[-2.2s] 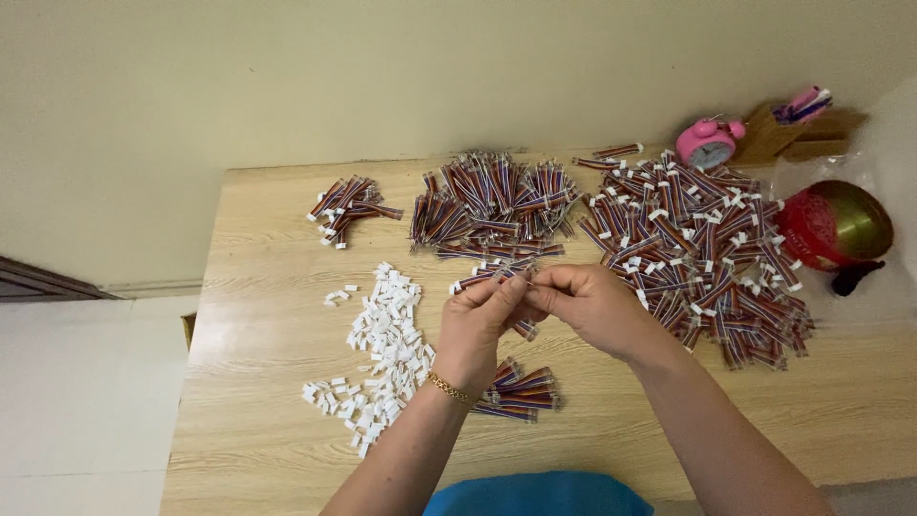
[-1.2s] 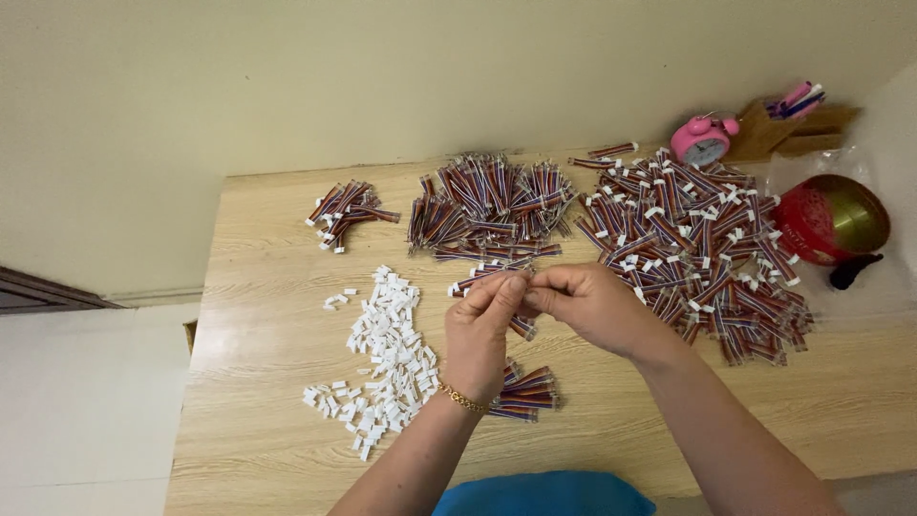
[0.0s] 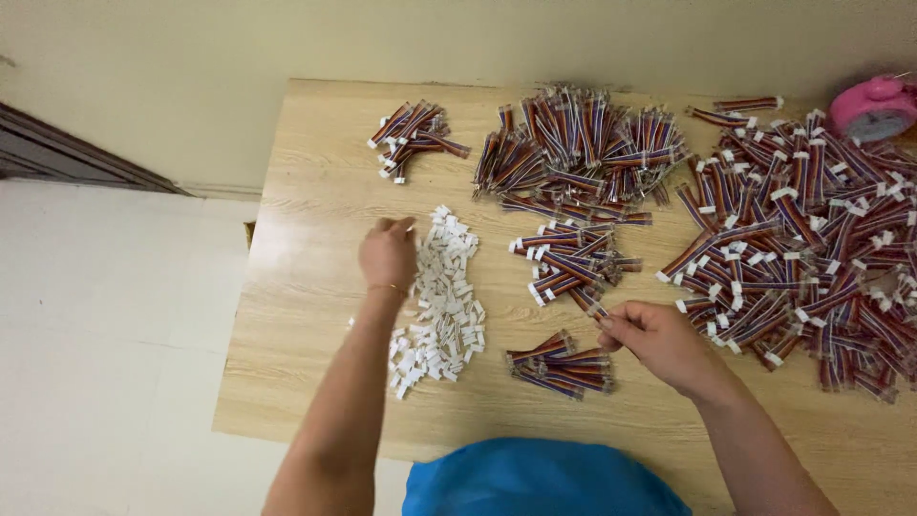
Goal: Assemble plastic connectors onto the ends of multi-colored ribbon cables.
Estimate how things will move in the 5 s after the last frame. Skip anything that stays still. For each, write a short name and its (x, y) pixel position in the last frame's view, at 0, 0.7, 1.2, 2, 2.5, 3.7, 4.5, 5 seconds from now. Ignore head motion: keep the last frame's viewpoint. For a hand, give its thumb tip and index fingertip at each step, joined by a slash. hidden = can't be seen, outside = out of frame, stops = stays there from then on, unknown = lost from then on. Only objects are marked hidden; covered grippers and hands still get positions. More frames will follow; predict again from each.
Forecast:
multi-colored ribbon cable: (605, 320) (613, 286) (629, 322) stops
white plastic connector: hidden hidden (600, 316) (614, 333) (611, 329) (616, 330) stops
left hand: (413, 236)/(413, 223) (482, 238)/(491, 216) (576, 292)/(591, 272) (586, 300)/(604, 283) (583, 305)/(597, 285) (588, 307)/(600, 285) (587, 300)/(597, 308) (585, 307)/(601, 299)
right hand: (609, 324)/(602, 334) (615, 297)/(610, 305) (642, 339)/(635, 351) (644, 350)/(646, 370) (642, 349)/(653, 365) (648, 345)/(641, 360) stops

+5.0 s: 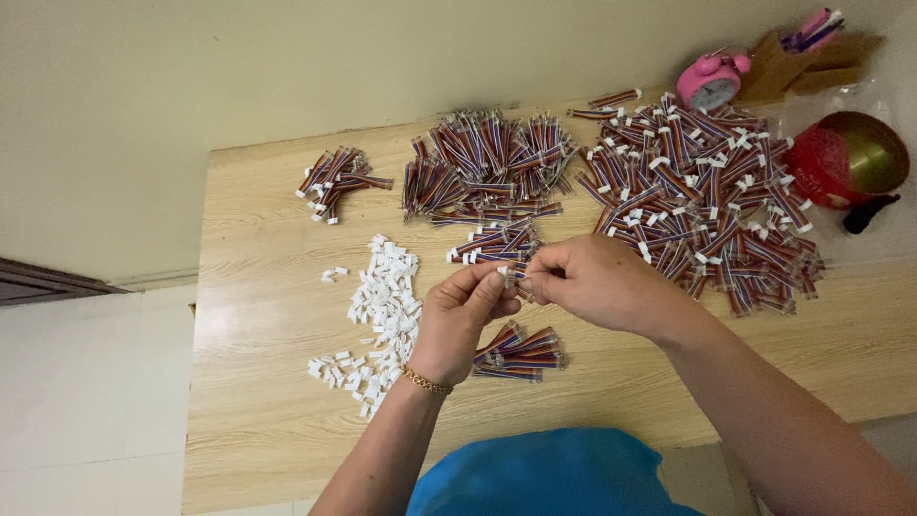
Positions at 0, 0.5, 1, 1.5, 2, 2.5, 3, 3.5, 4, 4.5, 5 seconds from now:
multi-colored ribbon cable: (524, 277) (523, 279) (523, 279) (526, 280) (526, 278) (522, 277) (519, 279) (520, 280) (524, 279) (527, 286) (515, 294)
white plastic connector: (503, 272) (506, 274) (506, 273) (505, 277) (509, 274) (502, 274) (503, 274) (506, 275) (504, 276) (509, 284) (501, 291)
left hand: (492, 276)/(506, 269) (495, 280)/(508, 272) (496, 277)/(510, 273) (496, 283)/(509, 272) (507, 277)/(518, 270) (501, 277)/(514, 272) (497, 279)/(511, 272) (503, 282)/(515, 276) (496, 280)/(508, 270) (503, 288)/(515, 279) (500, 298)/(507, 289)
right hand: (541, 288)/(544, 303) (538, 288)/(545, 308) (535, 283)/(556, 302) (539, 283)/(540, 307) (540, 281)/(557, 296) (537, 276)/(530, 291) (534, 275)/(532, 287) (533, 276)/(536, 287) (537, 284)/(538, 301) (544, 286)/(547, 312) (525, 283)/(524, 303)

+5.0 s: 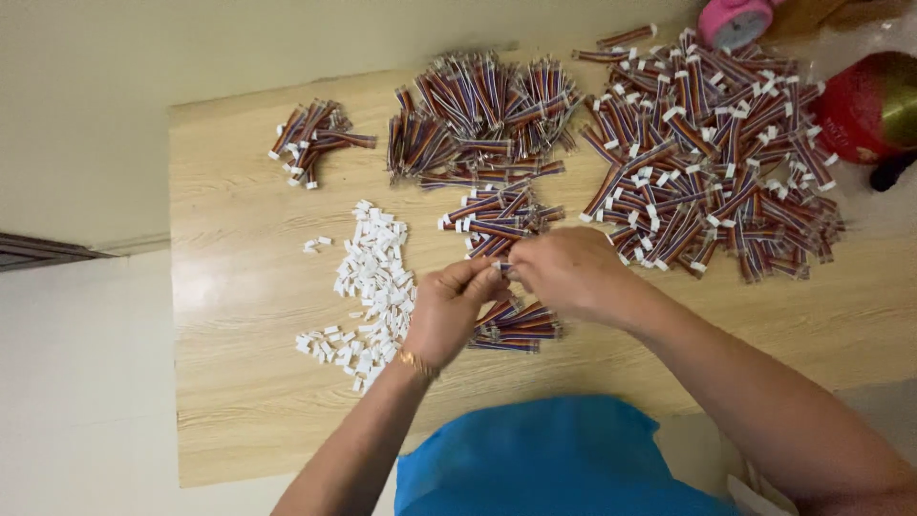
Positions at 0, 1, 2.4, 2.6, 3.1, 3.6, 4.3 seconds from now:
multi-colored ribbon cable: hidden (488, 297) (471, 226) (472, 229) (472, 234) (487, 242) (495, 250)
left hand: (495, 273)/(503, 263) (452, 273)/(453, 261) (498, 244)/(498, 230) (489, 231)/(498, 246) (458, 225)/(473, 225) (467, 229)/(476, 216) (490, 246)/(497, 229)
right hand: (522, 257)/(521, 278) (511, 298)/(511, 285) (505, 234)/(508, 223) (506, 240)/(509, 228) (509, 248)/(510, 235) (528, 241)/(515, 218) (503, 257)/(493, 261)

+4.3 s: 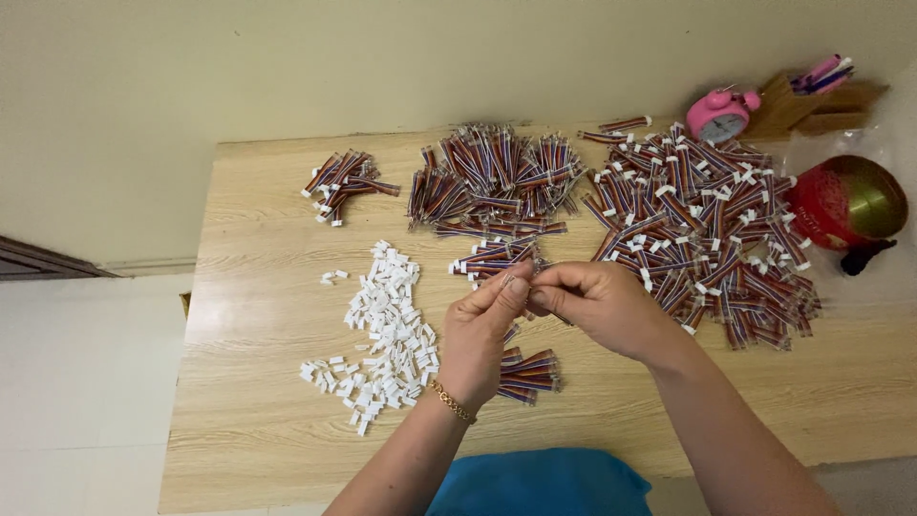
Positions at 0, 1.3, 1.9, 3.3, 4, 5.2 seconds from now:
multi-colored ribbon cable: (529, 288) (534, 315) (541, 299) stops
white plastic connector: (341, 274) (349, 275) (431, 268) (512, 299) stops
left hand: (525, 284)/(530, 269) (351, 285)/(346, 272) (439, 278)/(431, 265) (498, 297)/(509, 276) stops
right hand: (536, 295)/(526, 297) (539, 316)/(536, 323) (533, 293)/(529, 300) (543, 318)/(547, 331) stops

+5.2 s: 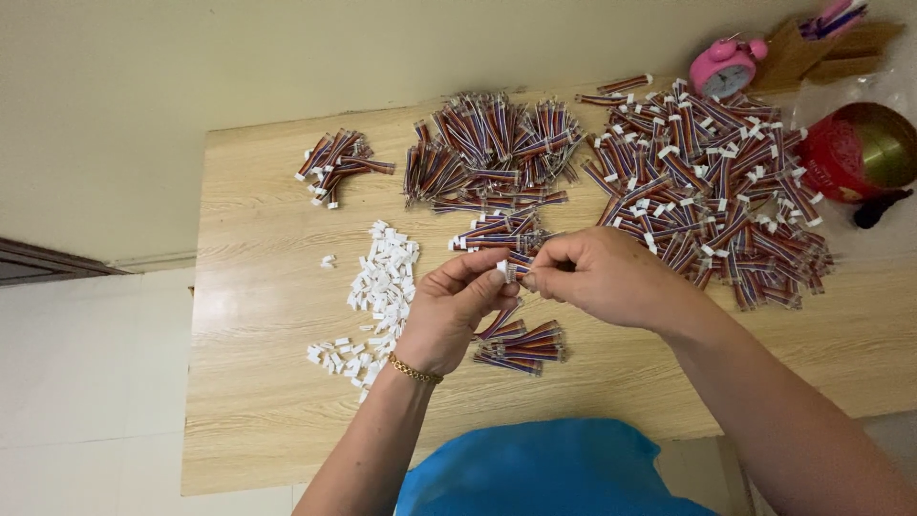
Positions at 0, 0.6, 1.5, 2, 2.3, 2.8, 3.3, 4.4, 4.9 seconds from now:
left hand: (496, 275)/(501, 252) (498, 276)/(508, 267) (502, 273)/(510, 273) (503, 277)/(512, 273) (501, 278)/(511, 271) (502, 277)/(512, 269) (506, 279)/(515, 272) stops
right hand: (540, 285)/(542, 300) (543, 288)/(547, 301) (542, 286)/(549, 296) (545, 287)/(549, 301) (538, 285)/(549, 298) (541, 276)/(554, 302) stops

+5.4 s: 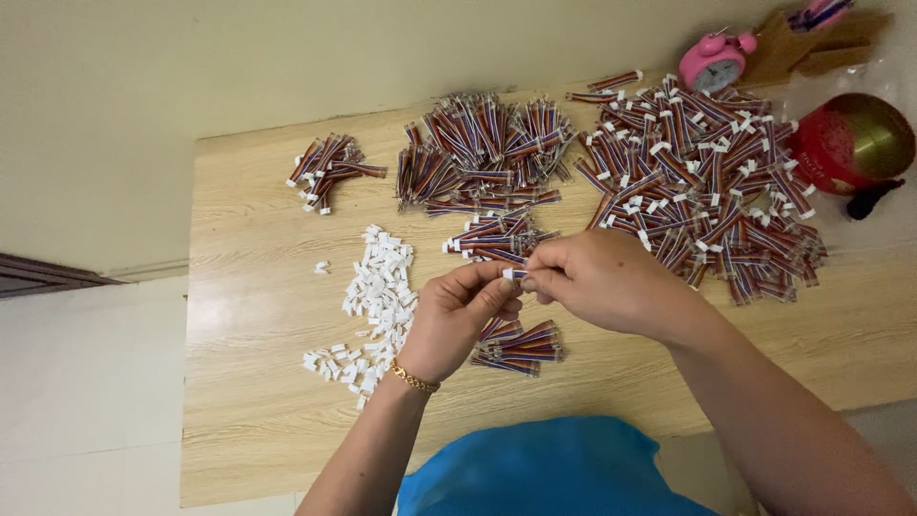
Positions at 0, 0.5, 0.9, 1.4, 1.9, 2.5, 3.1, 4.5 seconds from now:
multi-colored ribbon cable: (524, 275) (525, 279) (520, 278) (519, 282) (512, 283) (504, 259) hidden hidden
multi-colored ribbon cable: hidden hidden hidden hidden hidden (498, 320) (509, 297) (526, 274)
left hand: (504, 281)/(514, 272) (498, 281)/(508, 269) (494, 282)/(504, 269) (494, 286)/(502, 272) (494, 289)/(501, 276) (460, 246)/(445, 229) (509, 309)/(511, 300) (513, 289)/(521, 297)
right hand: (540, 279)/(542, 299) (537, 287)/(544, 304) (530, 286)/(541, 306) (532, 282)/(531, 309) (522, 277)/(523, 300) (515, 304)/(510, 293) (514, 289)/(518, 290) (537, 260)/(530, 258)

